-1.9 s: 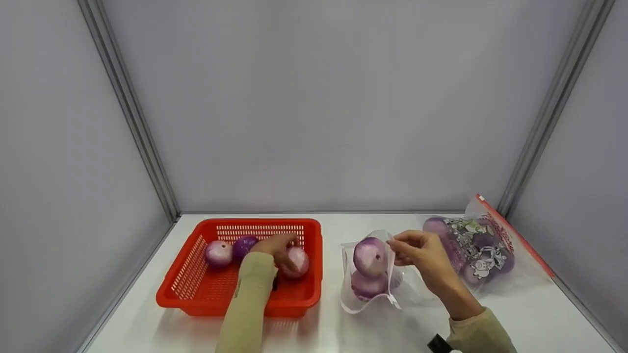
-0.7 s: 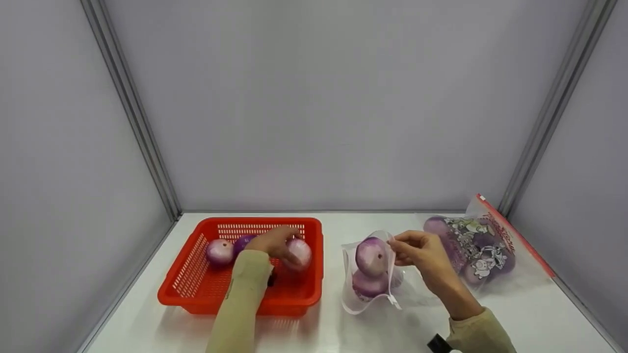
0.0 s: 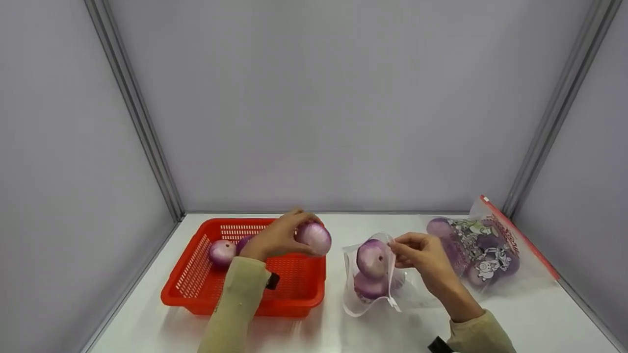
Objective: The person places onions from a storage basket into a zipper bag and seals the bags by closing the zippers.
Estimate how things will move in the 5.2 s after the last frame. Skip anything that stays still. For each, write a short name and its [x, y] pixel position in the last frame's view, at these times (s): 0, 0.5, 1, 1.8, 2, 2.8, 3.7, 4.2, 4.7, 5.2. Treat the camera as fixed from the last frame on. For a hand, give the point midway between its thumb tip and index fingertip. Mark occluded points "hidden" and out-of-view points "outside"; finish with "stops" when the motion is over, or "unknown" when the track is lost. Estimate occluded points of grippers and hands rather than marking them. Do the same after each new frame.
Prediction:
pale purple onion: [314, 238] [334, 243] [356, 260] [370, 275] stops
left hand: [320, 238] [340, 243] [360, 260] [375, 272] [375, 275] [354, 268] [279, 223] [263, 236] [261, 248] [266, 244]

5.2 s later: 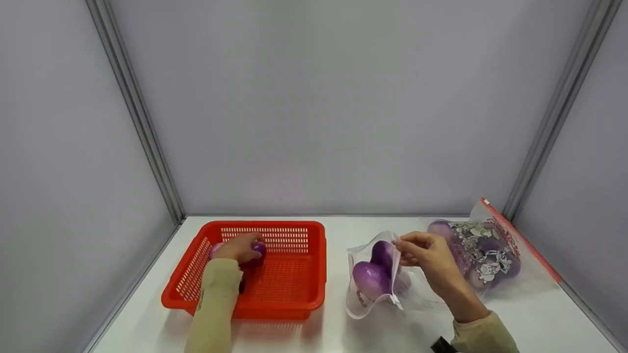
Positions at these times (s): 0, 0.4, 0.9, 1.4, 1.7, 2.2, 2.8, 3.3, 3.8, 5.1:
dark purple onion: [253, 252] [279, 236] [351, 263] [368, 273] [367, 275] [363, 287] stops
pale pink-white onion: [216, 251] [216, 251] [216, 251] [216, 251] [216, 251] [216, 251] [216, 251] [227, 255] [230, 266] [338, 268]
left hand: [266, 247] [290, 231] [353, 262] [368, 273] [366, 273] [347, 264] [251, 221] [232, 247] [237, 260] [339, 273]

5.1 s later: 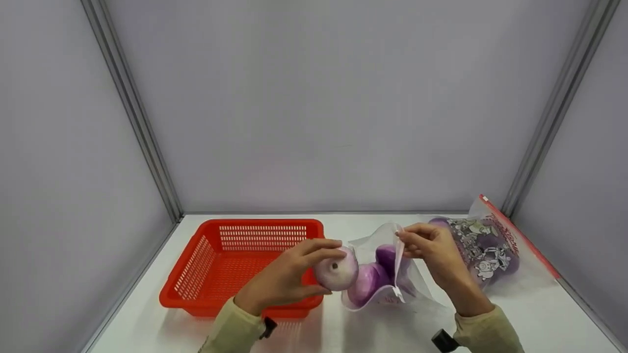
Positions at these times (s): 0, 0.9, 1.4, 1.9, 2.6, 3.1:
pale pink-white onion: [337, 268] [371, 269] [379, 260] [373, 287] stops
left hand: [338, 271] [370, 275] [371, 264] [354, 245] [352, 240] [343, 230]
right hand: [397, 234] [395, 232] [397, 230] [401, 229] [412, 233] [431, 249]

